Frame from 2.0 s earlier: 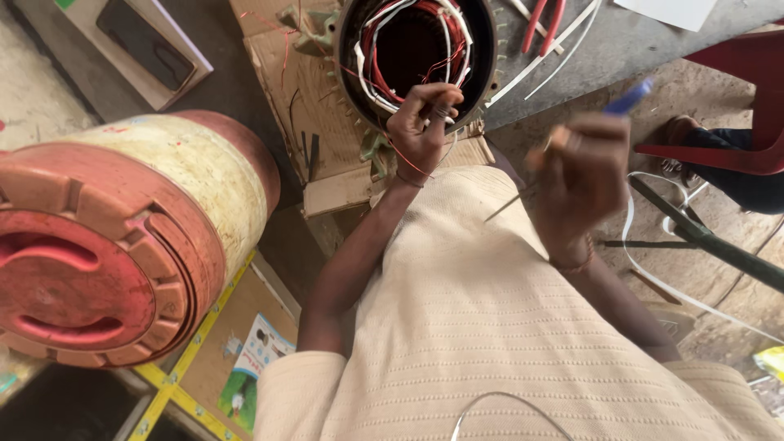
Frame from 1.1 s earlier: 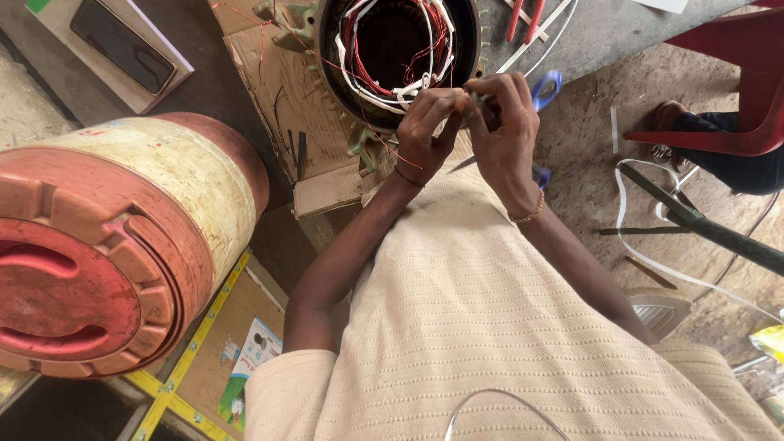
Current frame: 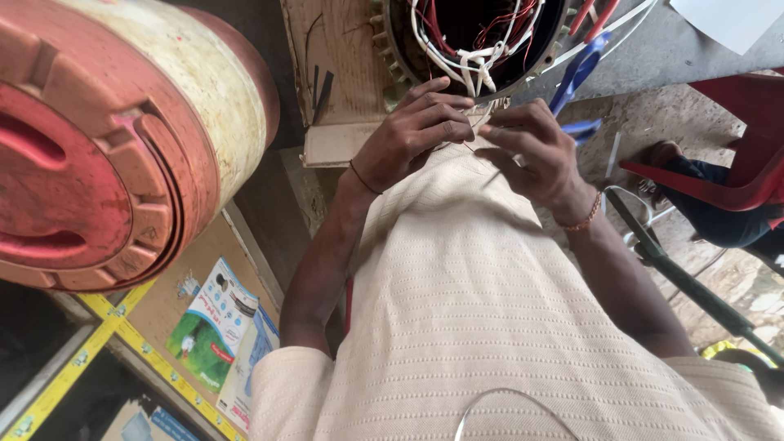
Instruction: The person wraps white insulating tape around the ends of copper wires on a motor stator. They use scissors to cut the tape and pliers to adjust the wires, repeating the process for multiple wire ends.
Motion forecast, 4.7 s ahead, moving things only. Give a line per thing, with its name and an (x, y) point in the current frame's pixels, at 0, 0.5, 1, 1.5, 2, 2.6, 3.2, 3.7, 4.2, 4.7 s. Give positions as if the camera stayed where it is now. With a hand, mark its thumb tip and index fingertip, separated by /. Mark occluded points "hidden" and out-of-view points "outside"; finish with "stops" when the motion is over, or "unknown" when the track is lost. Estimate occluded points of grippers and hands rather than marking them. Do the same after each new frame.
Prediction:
blue-handled scissors: (539, 137) (547, 135) (533, 134) (620, 90) outside outside (594, 13) (559, 67) (530, 115) (569, 155)
thin copper lead wire: (466, 137) (476, 127) (474, 123) (470, 120) (484, 70) (491, 63) (480, 90) (472, 111) (487, 100) (460, 110)
left hand: (463, 137)/(476, 135) (464, 142)/(479, 139) (464, 143)/(480, 134) (460, 120)/(473, 115) (482, 48)/(496, 59) (490, 45)/(510, 51) (480, 76)/(497, 80) (476, 89)/(491, 89) (467, 86)/(482, 82) (461, 84)/(471, 91)
right hand: (477, 156)/(483, 133) (468, 184)/(471, 178) (457, 169)/(463, 160) (538, 118)/(529, 116) (520, 44)/(504, 50) (522, 65)/(502, 73) (509, 98)/(500, 99) (490, 121)/(500, 104) (488, 119)/(504, 105) (505, 148)/(519, 148)

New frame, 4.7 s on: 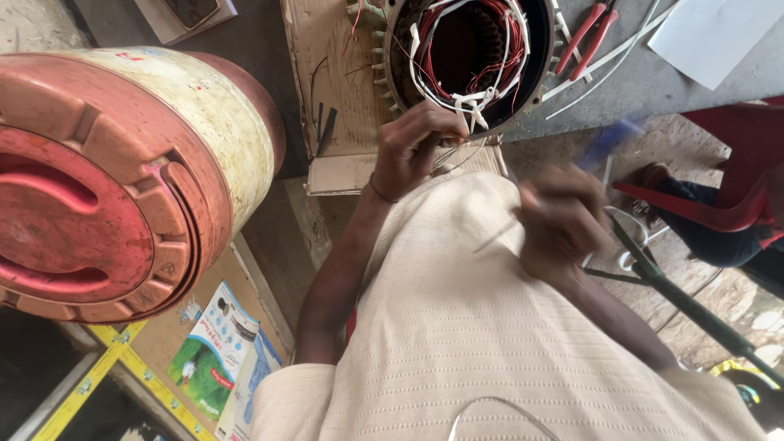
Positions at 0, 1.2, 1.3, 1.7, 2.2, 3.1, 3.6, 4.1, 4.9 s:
blue-handled scissors: (557, 190) (519, 158) (537, 184) (561, 113) (594, 177) (519, 155) (537, 167) (515, 170) (548, 192)
left hand: (456, 123)/(465, 130) (435, 136)/(445, 142) (436, 133)/(446, 145) (445, 137)/(460, 141) (460, 130)/(468, 136) (446, 140)/(455, 145) (447, 130)/(454, 134) (454, 138)/(458, 140) (457, 147)/(465, 145)
right hand: (498, 183)/(511, 183) (457, 168)/(465, 166) (474, 191)/(489, 197) (488, 159)/(477, 155) (515, 225)/(523, 221) (459, 183)/(480, 148) (484, 176)/(497, 167) (469, 166)/(479, 162) (482, 202)/(504, 197)

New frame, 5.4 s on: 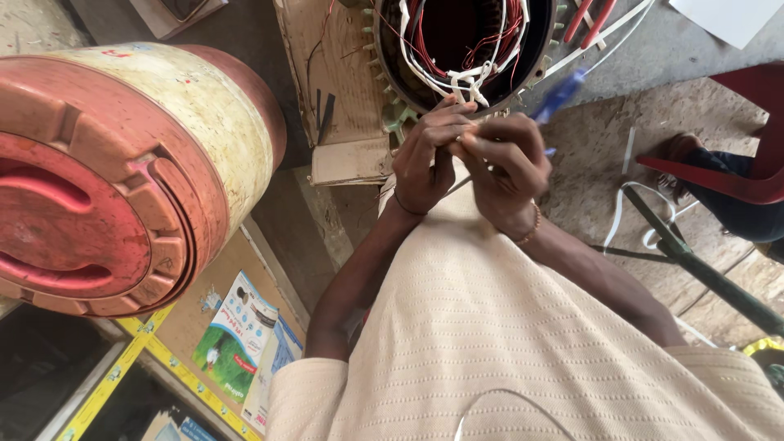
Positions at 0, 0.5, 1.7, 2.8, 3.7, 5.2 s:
blue-handled scissors: (514, 141) (512, 135) (543, 61) (527, 158) (541, 164) (575, 189)
thin copper lead wire: (468, 129) (445, 134) (446, 137) (485, 122) (473, 128) (475, 137)
left hand: (458, 129)/(464, 125) (431, 114)/(432, 109) (449, 119)/(460, 110) (473, 131)/(473, 129) (455, 127)/(457, 127) (472, 135)/(464, 131)
right hand: (456, 160)/(475, 149) (451, 141)/(459, 129) (478, 124)/(469, 125) (494, 148)/(514, 122) (500, 165)/(512, 160) (494, 145)/(514, 131)

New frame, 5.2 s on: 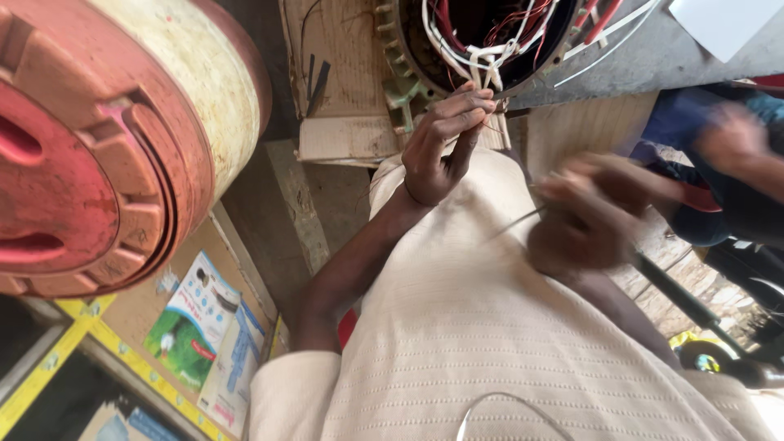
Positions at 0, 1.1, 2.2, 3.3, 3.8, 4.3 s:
blue-handled scissors: (594, 181) (594, 171) (546, 145) (597, 162) (523, 142) (572, 152)
thin copper lead wire: (490, 120) (495, 118) (479, 118) (481, 118) (475, 112) (471, 110)
left hand: (486, 118)/(480, 113) (489, 118)/(486, 108) (467, 103)/(472, 100) (466, 105)/(471, 103) (462, 101)/(468, 97) (451, 81)/(452, 71)
right hand: (512, 130)/(536, 117) (564, 157)/(574, 152) (499, 147)/(510, 134) (530, 149)/(554, 134) (475, 117)/(487, 108) (546, 112)/(556, 111)

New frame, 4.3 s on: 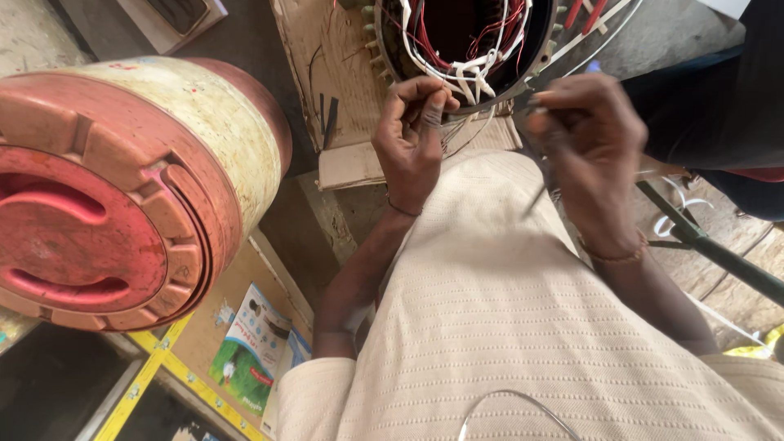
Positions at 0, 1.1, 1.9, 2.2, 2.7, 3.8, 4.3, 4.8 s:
blue-handled scissors: (566, 145) (524, 112) (554, 43) (613, 88) (593, 91) (574, 136) (521, 129) (544, 115)
left hand: (442, 97)/(442, 87) (445, 106)/(447, 99) (445, 108)/(454, 92) (466, 108)/(477, 108) (459, 115)/(473, 102) (459, 106)/(464, 105) (453, 111)/(459, 106) (447, 107)/(453, 108)
right hand: (534, 111)/(543, 109) (457, 115)/(466, 107) (483, 117)/(472, 117) (520, 166)/(524, 164) (508, 162)/(515, 148) (505, 144)/(527, 135) (470, 127)/(484, 113) (476, 130)/(488, 109)

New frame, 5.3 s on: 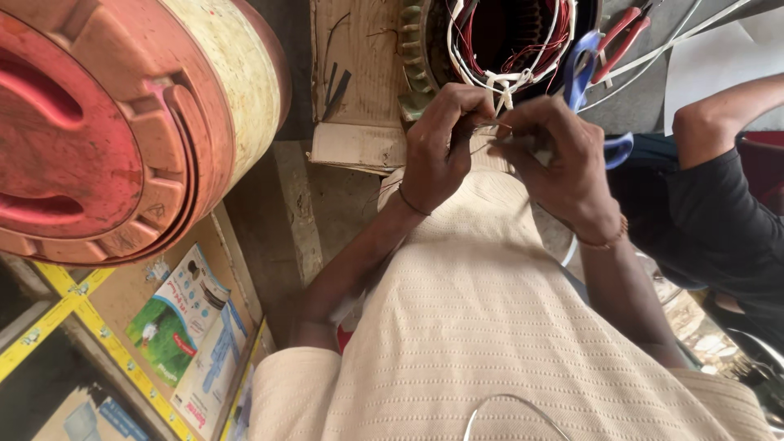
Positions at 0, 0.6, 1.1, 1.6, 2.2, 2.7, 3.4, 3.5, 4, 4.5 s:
blue-handled scissors: (564, 135) (521, 191) (433, 177) (353, 187) (456, 178) (482, 211) (539, 170) (553, 169) (580, 177) (524, 163)
thin copper lead wire: (497, 124) (494, 132) (491, 139) (491, 139) (491, 139) (495, 140) (498, 141) (493, 145) (494, 139) (487, 136)
left hand: (472, 112)/(482, 106) (541, 220)/(531, 129) (463, 179)/(466, 178) (339, 181)/(367, 163) (474, 172)/(482, 161) (483, 175)/(499, 153) (488, 133)/(506, 124) (484, 131)/(504, 120) (493, 130)/(504, 112) (484, 130)/(487, 122)
right hand: (492, 139)/(509, 126) (535, 196)/(544, 180) (736, 126)/(739, 127) outside (631, 161)/(605, 147) (482, 223)/(479, 204) (517, 162)/(520, 151) (512, 168)/(521, 153) (533, 158)/(533, 159) (487, 148)/(500, 131)

